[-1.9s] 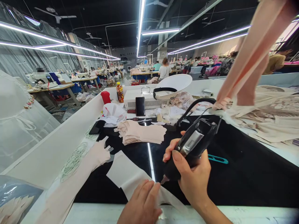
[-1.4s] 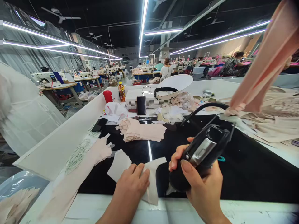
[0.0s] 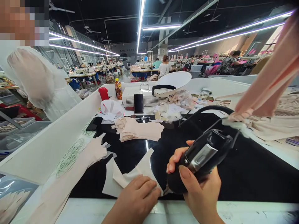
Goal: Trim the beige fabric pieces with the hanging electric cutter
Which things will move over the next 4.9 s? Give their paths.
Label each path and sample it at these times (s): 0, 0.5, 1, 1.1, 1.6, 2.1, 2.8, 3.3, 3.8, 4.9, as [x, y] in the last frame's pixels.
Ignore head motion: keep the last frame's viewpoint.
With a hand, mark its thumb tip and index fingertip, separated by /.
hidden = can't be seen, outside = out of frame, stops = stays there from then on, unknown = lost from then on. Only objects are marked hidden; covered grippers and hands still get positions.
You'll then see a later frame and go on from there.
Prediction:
black electric cutter: [200, 161] [199, 154] [193, 150] [194, 146] [185, 145] [198, 157] [196, 157] [192, 152] [187, 147] [187, 152]
beige fabric piece: [133, 179] [133, 179] [134, 179] [133, 179] [133, 180] [141, 193] [140, 193] [139, 193] [139, 193] [155, 198]
left hand: [157, 195]/[161, 190] [159, 200]/[160, 190] [160, 202]/[160, 188] [160, 203]/[159, 188] [161, 207]/[160, 189] [160, 207]/[158, 195] [161, 207]/[159, 190] [163, 205]/[160, 188] [163, 203]/[158, 188] [153, 198]/[157, 190]
right hand: [177, 161]/[188, 146] [178, 155]/[188, 141] [171, 150]/[182, 138] [171, 147]/[182, 136] [166, 147]/[175, 137] [175, 158]/[185, 144] [173, 158]/[185, 145] [172, 153]/[183, 139] [168, 148]/[178, 138] [167, 153]/[177, 146]

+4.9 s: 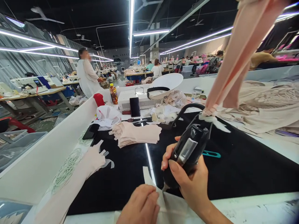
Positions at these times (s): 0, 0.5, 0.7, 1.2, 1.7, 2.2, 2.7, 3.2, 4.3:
black electric cutter: [186, 154] [187, 155] [187, 156] [186, 155] [181, 152] [174, 149] [176, 149] [176, 146] [166, 141]
beige fabric piece: [159, 205] [158, 204] [159, 205] [161, 205] [162, 204] [161, 204] [160, 203] [159, 201] [158, 199]
left hand: [156, 205]/[160, 196] [149, 194]/[155, 190] [153, 200]/[156, 191] [165, 219]/[160, 192] [164, 217]/[160, 192] [163, 212]/[160, 193] [156, 202]/[156, 186] [155, 207]/[155, 189] [154, 208]/[153, 189]
right hand: [167, 157]/[176, 148] [164, 159]/[175, 153] [164, 159]/[175, 154] [165, 158]/[175, 147] [161, 153]/[171, 146] [158, 150]/[165, 148] [158, 152]/[168, 143] [158, 148]/[168, 141] [152, 143]/[161, 142]

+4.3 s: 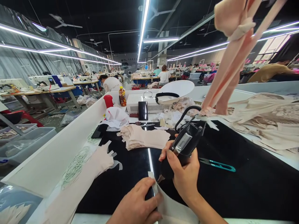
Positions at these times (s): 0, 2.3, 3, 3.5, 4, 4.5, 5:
black electric cutter: [181, 147] [217, 124] stops
beige fabric piece: [166, 208] [145, 181] [136, 156] [146, 136] stops
beige fabric piece: [85, 179] [85, 179] [85, 179] [85, 179] [84, 174] [61, 200] [39, 218]
left hand: [161, 217]/[161, 196] [136, 162]/[136, 153] [131, 138]/[134, 145] [136, 128]/[133, 127] [102, 155]/[97, 156] [99, 156]/[97, 154] [98, 158]/[94, 161]
right hand: [165, 148]/[174, 147] [146, 173]/[145, 174] [139, 150]/[139, 150] [159, 132]/[158, 129] [156, 144]/[153, 144] [146, 158]/[144, 162] [139, 168]/[137, 173]

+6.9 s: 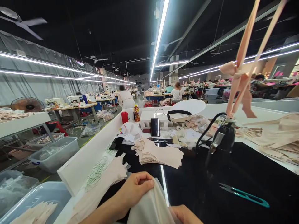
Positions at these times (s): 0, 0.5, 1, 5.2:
black electric cutter: [221, 143] [221, 143] [221, 143] [191, 149]
beige fabric piece: [149, 208] [171, 209] [172, 216] hidden
left hand: [156, 181]/[154, 188] [168, 202]/[171, 198] outside/[183, 216] unknown

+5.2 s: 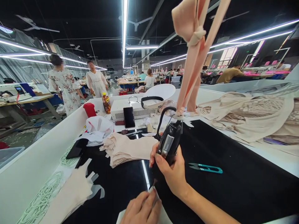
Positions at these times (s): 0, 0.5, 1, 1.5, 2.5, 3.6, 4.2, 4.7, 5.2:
black electric cutter: [167, 148] [166, 151] [192, 157] [191, 168] [197, 167] [193, 166] [195, 171] [203, 175] [204, 173]
beige fabric piece: hidden [146, 213] [137, 212] [123, 213] stops
right hand: [152, 152]/[160, 148] [150, 154]/[158, 150] [174, 162]/[181, 156] [172, 175]/[179, 168] [176, 171]/[186, 167] [173, 170]/[183, 164] [173, 177]/[183, 171] [183, 180]/[190, 161] [183, 179]/[189, 156]

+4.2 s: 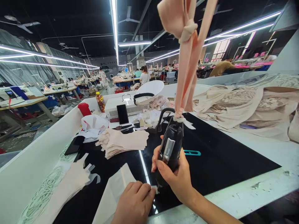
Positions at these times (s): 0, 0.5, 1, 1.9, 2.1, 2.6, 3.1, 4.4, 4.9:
black electric cutter: [170, 152] [173, 153] [175, 152] [169, 146] [161, 148] [159, 149] [164, 149] [170, 155] [168, 144]
left hand: [152, 194]/[155, 190] [145, 196]/[148, 193] [144, 195]/[149, 195] [144, 195]/[148, 193] stops
right hand: [153, 158]/[160, 153] [158, 159]/[166, 145] [160, 159]/[167, 141] [155, 151]/[161, 138] [146, 153]/[153, 149] [145, 153]/[152, 148] [151, 152]/[157, 149] [155, 159]/[161, 147] [155, 145]/[159, 143]

